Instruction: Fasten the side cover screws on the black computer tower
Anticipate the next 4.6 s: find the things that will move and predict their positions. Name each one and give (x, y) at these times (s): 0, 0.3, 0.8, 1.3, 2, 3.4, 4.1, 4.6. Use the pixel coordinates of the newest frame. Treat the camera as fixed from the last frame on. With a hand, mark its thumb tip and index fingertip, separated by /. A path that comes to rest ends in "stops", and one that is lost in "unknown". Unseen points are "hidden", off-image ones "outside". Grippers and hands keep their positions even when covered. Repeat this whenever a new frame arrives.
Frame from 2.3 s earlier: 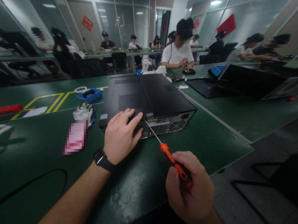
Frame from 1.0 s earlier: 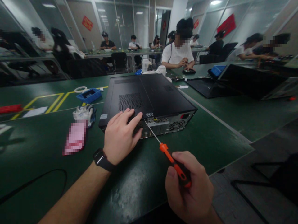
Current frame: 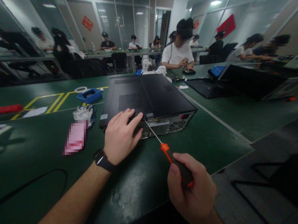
orange and black screwdriver: (167, 151) (167, 150) (166, 151) (166, 151) (165, 151) (167, 150) (169, 152) (205, 122)
right hand: (173, 166)/(173, 156) (174, 167)/(175, 156) (171, 167)/(173, 156) (172, 169)/(173, 158) (172, 166)/(172, 157) (173, 165)/(173, 157) (179, 166)/(178, 157) (200, 133)/(209, 125)

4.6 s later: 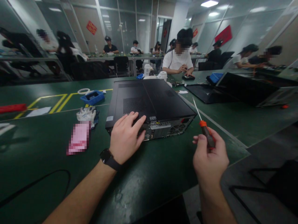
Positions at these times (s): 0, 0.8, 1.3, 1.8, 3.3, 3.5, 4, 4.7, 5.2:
orange and black screwdriver: (203, 126) (196, 113) (190, 122) (197, 113) (198, 122) (198, 122) (195, 122) (155, 170) (144, 172)
black computer tower: (149, 105) (149, 105) (140, 109) stops
left hand: (142, 130)/(145, 117) (138, 130)/(139, 117) (128, 134)/(126, 121) (128, 134)/(126, 121) (131, 131)/(136, 130) (132, 131)/(136, 130) (132, 131)/(137, 132) (133, 171)/(135, 170) (132, 171)/(133, 169)
right hand: (199, 136)/(208, 129) (197, 120)/(199, 120) (191, 129)/(194, 129) (195, 120)/(197, 119) (196, 130)/(198, 130) (195, 131)/(197, 129) (193, 131)/(195, 128) (163, 178)/(162, 171) (153, 178)/(150, 172)

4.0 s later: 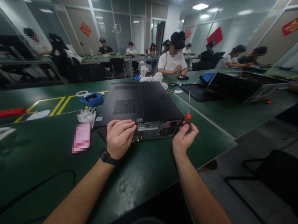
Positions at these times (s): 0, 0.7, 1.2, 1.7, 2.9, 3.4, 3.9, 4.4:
orange and black screwdriver: (189, 118) (155, 159) (145, 164) stops
black computer tower: (139, 108) (139, 108) (139, 108) (139, 108) (138, 108) (138, 112) (137, 109) (131, 103)
left hand: (133, 128)/(137, 128) (135, 164)/(137, 164) (134, 164)/(135, 163) (126, 159)/(125, 156) (102, 118)/(105, 114) (98, 125)/(101, 120) (99, 122)/(99, 118) unknown
right hand: (187, 125)/(189, 124) (162, 167)/(161, 160) (154, 169)/(150, 164) (155, 171)/(150, 166) (178, 112)/(176, 113) (179, 115)/(177, 115) (175, 108)/(174, 109) (162, 101)/(167, 96)

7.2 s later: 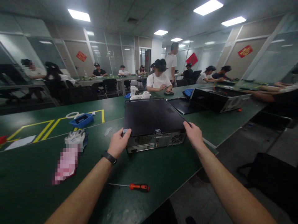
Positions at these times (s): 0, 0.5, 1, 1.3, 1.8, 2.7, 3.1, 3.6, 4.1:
black computer tower: (153, 122) (171, 114) (171, 112) (172, 112) (172, 112) (170, 113) (167, 117) (151, 123) (127, 127)
left hand: (131, 129)/(131, 132) (152, 119)/(149, 118) (155, 115)/(151, 119) (160, 117)/(154, 112) (161, 123)/(159, 118) (160, 122)/(155, 118) (155, 128)/(149, 122) (137, 137)/(133, 129) (110, 149)/(105, 140)
right hand: (185, 122)/(184, 123) (201, 117)/(199, 119) (202, 113)/(199, 117) (194, 115)/(198, 111) (187, 121)/(192, 114) (197, 117)/(201, 116) (196, 124)/(202, 123) (185, 128)/(190, 126) (162, 128)/(167, 124)

